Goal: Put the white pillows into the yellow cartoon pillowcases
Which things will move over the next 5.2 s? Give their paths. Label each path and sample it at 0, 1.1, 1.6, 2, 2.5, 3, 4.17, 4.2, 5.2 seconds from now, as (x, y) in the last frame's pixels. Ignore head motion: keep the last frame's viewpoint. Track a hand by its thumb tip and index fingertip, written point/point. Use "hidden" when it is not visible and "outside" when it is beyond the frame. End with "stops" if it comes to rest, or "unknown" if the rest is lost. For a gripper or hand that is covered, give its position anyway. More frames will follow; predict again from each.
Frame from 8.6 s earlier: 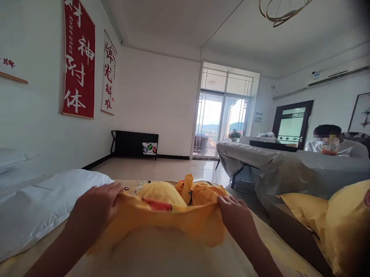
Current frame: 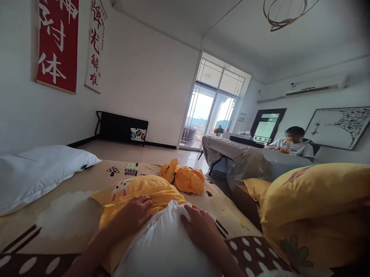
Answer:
yellow cartoon pillowcase: (139, 196) (140, 204) (136, 200) (135, 196) (132, 193) (126, 195) (141, 189) (141, 190) (139, 195)
white pillow: (171, 246) (154, 245) (157, 249) (157, 245) (156, 238) (154, 243) (170, 235) (170, 236) (165, 247)
left hand: (152, 213)/(154, 208) (108, 191)/(108, 195) (147, 215)/(146, 209) (139, 211)/(145, 206) (136, 204)/(137, 205) (139, 205)/(139, 207) (141, 217)/(151, 210) (140, 218)/(149, 211) (140, 227)/(144, 224)
right hand: (184, 216)/(182, 215) (160, 267)/(154, 249) (167, 259)/(159, 244) (174, 227)/(169, 218) (159, 209)/(160, 207) (146, 205)/(154, 201) (179, 196)/(181, 197) (177, 197)/(180, 198) (161, 252)/(164, 213)

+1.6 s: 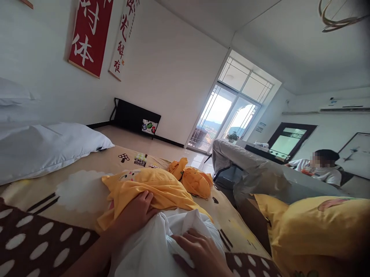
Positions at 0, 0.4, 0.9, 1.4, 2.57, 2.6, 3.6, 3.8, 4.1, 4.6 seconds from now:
yellow cartoon pillowcase: (147, 190) (147, 187) (144, 182) (139, 184) (153, 180) (153, 182) (152, 187) (153, 185) (165, 179) (168, 180)
white pillow: (165, 245) (167, 241) (165, 234) (161, 238) (177, 234) (177, 235) (172, 245) (181, 244) (192, 236) (196, 237)
left hand: (157, 208)/(156, 201) (150, 202)/(154, 198) (148, 195)/(148, 196) (151, 196)/(150, 199) (152, 209)/(161, 203) (150, 209)/(159, 205) (150, 218)/(153, 217) (158, 226)/(164, 220) (164, 218)/(169, 205) (170, 207)/(174, 200)
right hand: (175, 258)/(167, 241) (186, 228)/(180, 217) (171, 205)/(171, 204) (157, 198)/(165, 196) (190, 196)/(192, 198) (189, 197)/(191, 198) (167, 248)/(174, 210) (179, 227)/(187, 208) (200, 220)/(205, 204) (202, 226)/(208, 202)

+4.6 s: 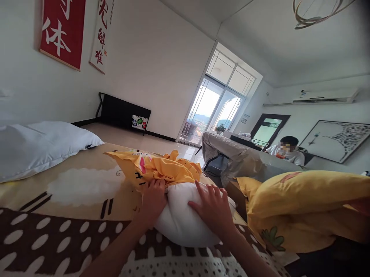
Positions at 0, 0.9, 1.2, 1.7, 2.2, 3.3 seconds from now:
yellow cartoon pillowcase: (159, 169) (164, 166) (168, 167) (168, 165) (165, 173) hidden
white pillow: (185, 212) (187, 204) (195, 208) (194, 206) (196, 213) (201, 218)
left hand: (162, 191)/(165, 186) (168, 196)/(176, 186) (166, 191)/(171, 183) (167, 188)/(173, 183) (164, 192)/(166, 194) unknown
right hand: (190, 203)/(194, 184) (186, 197)/(189, 187) (194, 214)/(196, 196) (174, 210)/(176, 195) (168, 221)/(166, 203) (219, 208)/(221, 197)

